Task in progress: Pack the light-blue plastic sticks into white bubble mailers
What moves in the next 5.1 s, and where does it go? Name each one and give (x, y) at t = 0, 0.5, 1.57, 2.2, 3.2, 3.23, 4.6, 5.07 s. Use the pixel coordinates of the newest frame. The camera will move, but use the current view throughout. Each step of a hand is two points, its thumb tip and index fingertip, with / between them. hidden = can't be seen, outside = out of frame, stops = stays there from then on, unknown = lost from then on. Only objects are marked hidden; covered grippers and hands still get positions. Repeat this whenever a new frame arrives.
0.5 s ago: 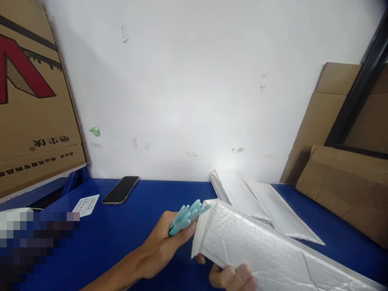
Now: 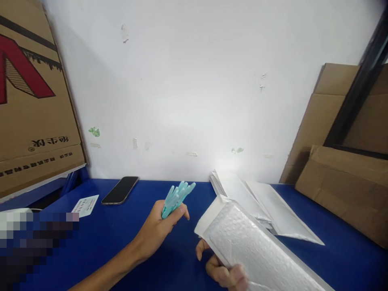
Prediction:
bunch of light-blue plastic sticks: (174, 203) (177, 206) (178, 218) (179, 219) (177, 215) (177, 215) (177, 226) (178, 227)
white bubble mailer: (258, 255) (238, 251) (221, 263) hidden (216, 264) (216, 264) (221, 262) (216, 273)
left hand: (185, 205)/(186, 216) (191, 212)/(184, 223) (175, 214)/(172, 219) (163, 209)/(175, 210) (163, 202)/(173, 205) (163, 202)/(174, 204) (181, 214)/(172, 219) (175, 215)/(170, 215)

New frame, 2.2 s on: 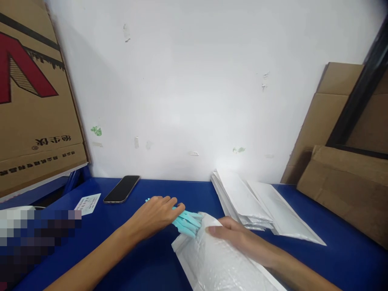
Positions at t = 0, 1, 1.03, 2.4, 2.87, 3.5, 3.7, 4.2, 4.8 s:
bunch of light-blue plastic sticks: (181, 218) (178, 214) (178, 214) (178, 225) (179, 226) (181, 226) (181, 222) (185, 221) (214, 181)
white bubble mailer: hidden (218, 263) (218, 262) (222, 261) (217, 272) (212, 266) (212, 264) (214, 260) (224, 237)
left hand: (164, 208)/(177, 209) (165, 202)/(174, 204) (165, 201)/(175, 203) (182, 213)/(174, 218) (176, 214)/(171, 214) (174, 217)/(182, 219) (173, 211)/(180, 202) (174, 216)/(188, 207) (173, 206)/(184, 203)

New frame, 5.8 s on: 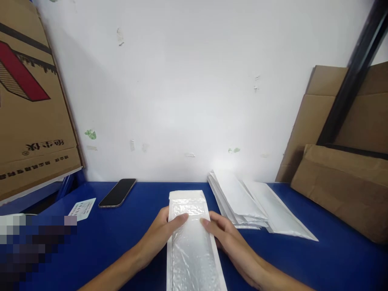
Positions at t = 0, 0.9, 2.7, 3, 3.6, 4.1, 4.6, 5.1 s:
white bubble mailer: (193, 251) (188, 259) (285, 210) (282, 208) (279, 207) (280, 208) (270, 207) (270, 207)
left hand: (190, 211)/(190, 210) (175, 213)/(186, 213) (177, 203)/(188, 216) (181, 206)/(191, 222) (183, 207)/(190, 223) (174, 198)/(180, 211) (171, 203)/(173, 201) (177, 214)/(168, 197)
right hand: (204, 217)/(199, 221) (209, 211)/(201, 213) (250, 174)/(251, 171) (252, 177)/(253, 174) (252, 175)/(254, 172) (266, 185)/(275, 196) (269, 171)/(277, 181) (210, 276)/(202, 262)

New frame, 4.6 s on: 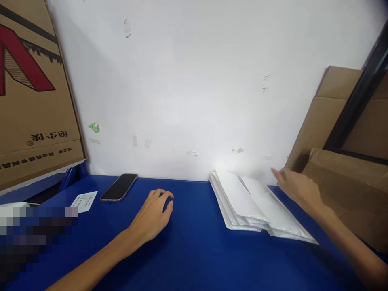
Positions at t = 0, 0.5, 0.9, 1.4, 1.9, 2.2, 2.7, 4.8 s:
left hand: (173, 200)/(174, 198) (178, 212)/(169, 194) (177, 212)/(169, 195) stops
right hand: (273, 173)/(281, 184) (212, 276)/(203, 261) (200, 288)/(185, 231) (200, 286)/(186, 234) unknown

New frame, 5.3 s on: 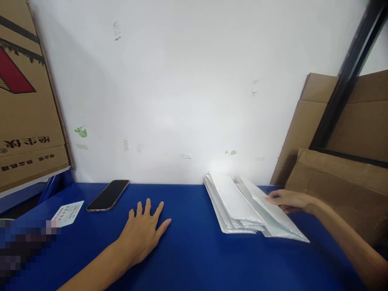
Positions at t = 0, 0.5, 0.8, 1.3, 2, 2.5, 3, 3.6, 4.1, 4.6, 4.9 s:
white bubble mailer: (269, 207) (280, 194) (292, 190) (205, 252) (200, 254) (200, 256) (191, 241) (188, 234) (198, 233) (207, 221) (207, 212)
left hand: (168, 220)/(162, 202) (168, 221)/(162, 202) (170, 220)/(168, 203) (176, 218)/(184, 223) (170, 200)/(174, 216) (176, 211)/(172, 223) (167, 198)/(164, 207) (159, 201)/(158, 205) (161, 210)/(160, 216) (159, 214)/(165, 218) (158, 209)/(164, 214)
right hand: (264, 191)/(271, 203) (280, 177)/(279, 184) (280, 167)/(274, 166) (204, 225)/(203, 231) (207, 228)/(203, 232) (207, 229)/(203, 231) (197, 258)/(198, 216) (205, 272)/(195, 235) (219, 256)/(203, 227) (229, 228)/(211, 208) (224, 218)/(210, 202)

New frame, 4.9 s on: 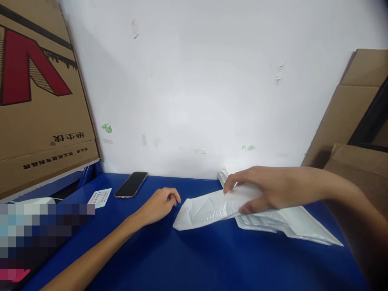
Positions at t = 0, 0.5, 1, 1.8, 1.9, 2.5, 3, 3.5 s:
bunch of light-blue plastic sticks: hidden (170, 213) (175, 210) (178, 206) (177, 204) (180, 212) (181, 211) (183, 215)
white bubble mailer: (224, 205) (221, 200) (235, 196) (260, 189) (269, 194) (316, 218) (343, 232) (362, 236)
left hand: (175, 200)/(180, 204) (177, 188)/(181, 188) (175, 208)/(187, 184) (176, 205)/(184, 202) (173, 205)/(181, 203) (180, 212)/(185, 205) (180, 213)/(188, 199) (175, 219)/(180, 221)
right hand: (243, 212)/(227, 195) (237, 205)/(222, 189) (251, 204)/(232, 181) (278, 191)/(260, 173) unknown

